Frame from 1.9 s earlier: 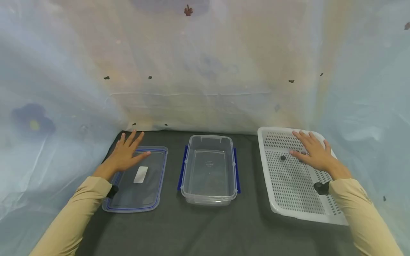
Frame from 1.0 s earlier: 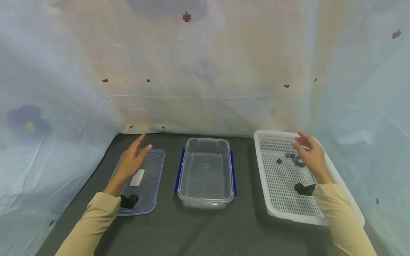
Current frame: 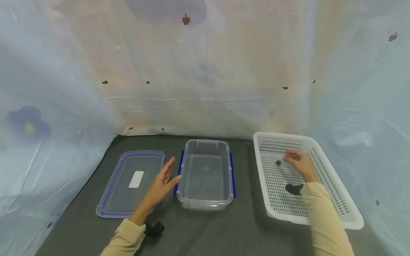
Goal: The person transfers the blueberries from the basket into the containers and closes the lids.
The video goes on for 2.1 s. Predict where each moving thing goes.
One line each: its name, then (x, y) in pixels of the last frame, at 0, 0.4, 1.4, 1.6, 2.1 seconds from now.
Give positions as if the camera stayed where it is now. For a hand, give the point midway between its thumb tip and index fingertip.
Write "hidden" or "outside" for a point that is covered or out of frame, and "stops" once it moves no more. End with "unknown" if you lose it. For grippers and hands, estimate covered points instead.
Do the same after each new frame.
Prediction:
blueberry: (279, 163) (279, 163) (278, 161) (277, 159) (277, 142)
left hand: (173, 168) (180, 176) (190, 179) stops
right hand: (283, 155) (281, 159) (277, 163) (277, 160) (276, 143)

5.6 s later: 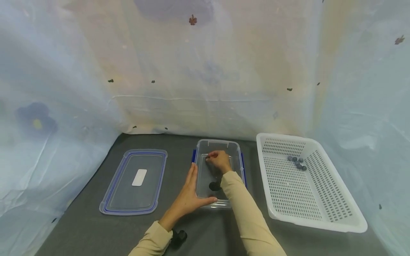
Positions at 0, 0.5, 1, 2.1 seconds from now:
right hand: (205, 159) (206, 157) (204, 148) (225, 134)

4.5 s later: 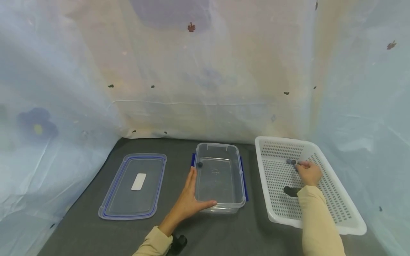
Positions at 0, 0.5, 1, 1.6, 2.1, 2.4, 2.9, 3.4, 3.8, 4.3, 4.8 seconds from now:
blueberry: hidden hidden (297, 169) (297, 165) (297, 152) (295, 145) (284, 137) (273, 128) (259, 127) (236, 131) (218, 136)
right hand: (298, 166) (299, 168) (298, 170) (297, 166) (297, 151) (294, 145) (284, 137) (272, 128) (257, 127) (234, 132) (217, 138)

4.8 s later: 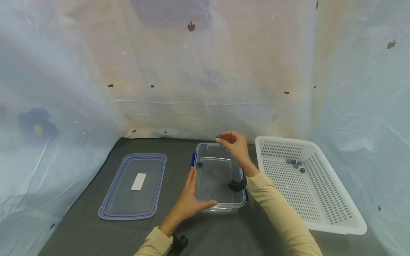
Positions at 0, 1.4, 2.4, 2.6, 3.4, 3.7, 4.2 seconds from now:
blueberry: (218, 137) (207, 157) (208, 161) stops
right hand: (217, 138) (205, 158) (206, 156) (205, 153) (215, 137) (228, 132) (257, 129)

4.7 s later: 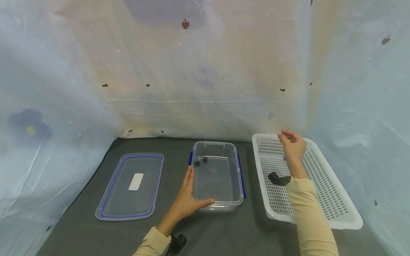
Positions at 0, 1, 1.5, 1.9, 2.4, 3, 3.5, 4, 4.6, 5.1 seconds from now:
blueberry: hidden (299, 167) (298, 166) (298, 166) (297, 165) (297, 165) (294, 156) (293, 147) (285, 137) (272, 131)
right hand: (278, 133) (301, 151) (299, 161) (296, 163) (296, 166) (297, 167) (294, 156) (292, 146) (283, 136) (269, 130)

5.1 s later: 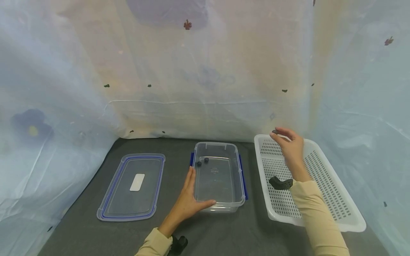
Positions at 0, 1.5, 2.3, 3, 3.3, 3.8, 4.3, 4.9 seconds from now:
blueberry: (274, 132) (211, 136) (206, 146) (202, 157) (201, 159) stops
right hand: (271, 131) (209, 137) (203, 148) (200, 155) (200, 157) (201, 152) (202, 145) (217, 135)

